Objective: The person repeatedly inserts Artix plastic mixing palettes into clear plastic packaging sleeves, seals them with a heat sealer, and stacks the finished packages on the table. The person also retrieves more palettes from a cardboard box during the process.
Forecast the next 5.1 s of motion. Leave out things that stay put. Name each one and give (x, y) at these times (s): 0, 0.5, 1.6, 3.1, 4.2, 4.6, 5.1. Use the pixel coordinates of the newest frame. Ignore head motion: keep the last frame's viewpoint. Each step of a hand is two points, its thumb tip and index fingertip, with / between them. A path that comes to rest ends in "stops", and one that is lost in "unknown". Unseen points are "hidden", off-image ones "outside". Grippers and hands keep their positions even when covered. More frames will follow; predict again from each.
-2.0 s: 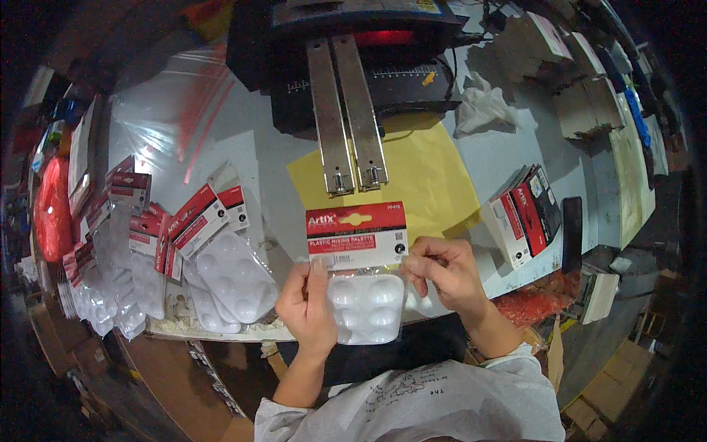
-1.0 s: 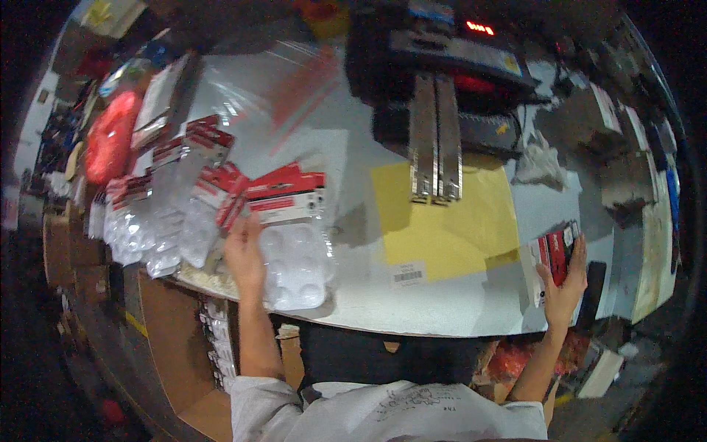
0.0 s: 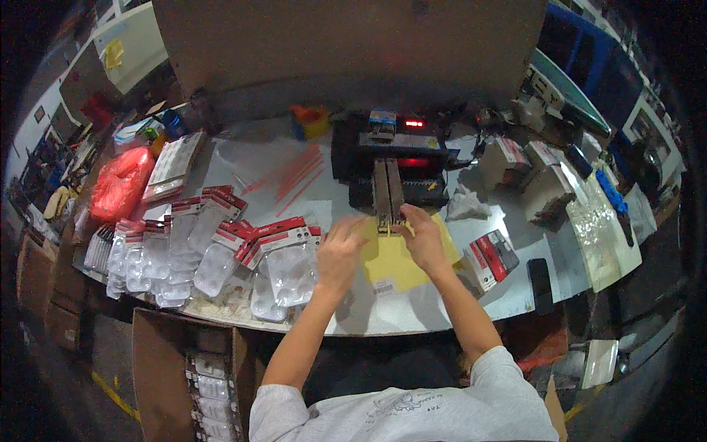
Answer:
metal staple magazine rail: (383, 230) (383, 229) (384, 258) (385, 258) (384, 248) (385, 227) (383, 229)
metal staple magazine rail: (398, 229) (398, 229) (399, 255) (399, 251) (399, 249) (400, 248) (397, 226)
left hand: (361, 244)/(361, 229) (376, 226)/(377, 220) (384, 291)/(384, 284) (347, 292)/(343, 283) (387, 279)/(386, 265) (381, 235)/(369, 214) (291, 267)/(273, 262)
right hand: (400, 226)/(406, 209) (399, 228)/(402, 211) (410, 184)/(409, 180) (409, 269)/(406, 251) (399, 283)/(406, 263) (403, 274)/(408, 263) (393, 242)/(410, 225)

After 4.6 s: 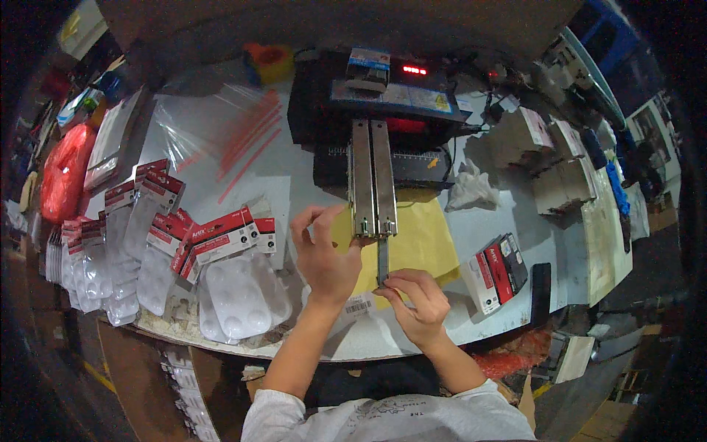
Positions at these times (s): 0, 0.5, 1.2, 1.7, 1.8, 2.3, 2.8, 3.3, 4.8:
packaged Artix mixing palette: (237, 278) (237, 278) (253, 283) hidden hidden hidden hidden hidden hidden
stack of packaged palettes: (224, 285) (224, 285) (241, 282) (256, 305) (262, 305) (240, 297) (246, 271) (254, 283) (240, 312)
metal staple magazine rail: (383, 262) (384, 235) (389, 233) stops
small bunch of packaged palettes: (160, 265) (160, 265) (160, 265) (160, 265) (160, 265) (213, 286) hidden hidden hidden
small bunch of packaged palettes: (147, 219) (147, 219) (147, 219) (147, 219) (147, 219) (147, 219) (167, 200) (217, 244) hidden
left hand: (358, 235)/(341, 211) (238, 285)/(214, 280) (270, 314)/(220, 289) (265, 330)/(231, 274) (256, 327)/(216, 278) (226, 280)/(205, 271) (191, 196)/(148, 189) (232, 261)/(203, 256) (251, 375)/(222, 290)
right hand: (385, 292)/(394, 282) (374, 249)/(401, 231) (275, 314)/(290, 272) (271, 316)/(267, 267) (271, 323)/(267, 281) (242, 311)/(251, 284) (256, 290)/(264, 251) (264, 307)/(271, 273) (284, 365)/(260, 291)

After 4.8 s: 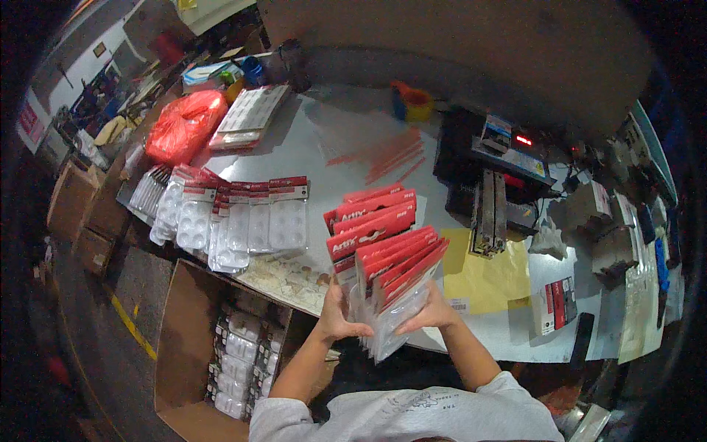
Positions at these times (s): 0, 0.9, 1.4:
stack of packaged palettes: (387, 278) (376, 269) (318, 220)
left hand: (369, 335)/(359, 265) (371, 324)/(357, 261) (316, 237)/(308, 219)
right hand: (397, 334)/(392, 273) (400, 337)/(398, 256) (327, 242)/(321, 228)

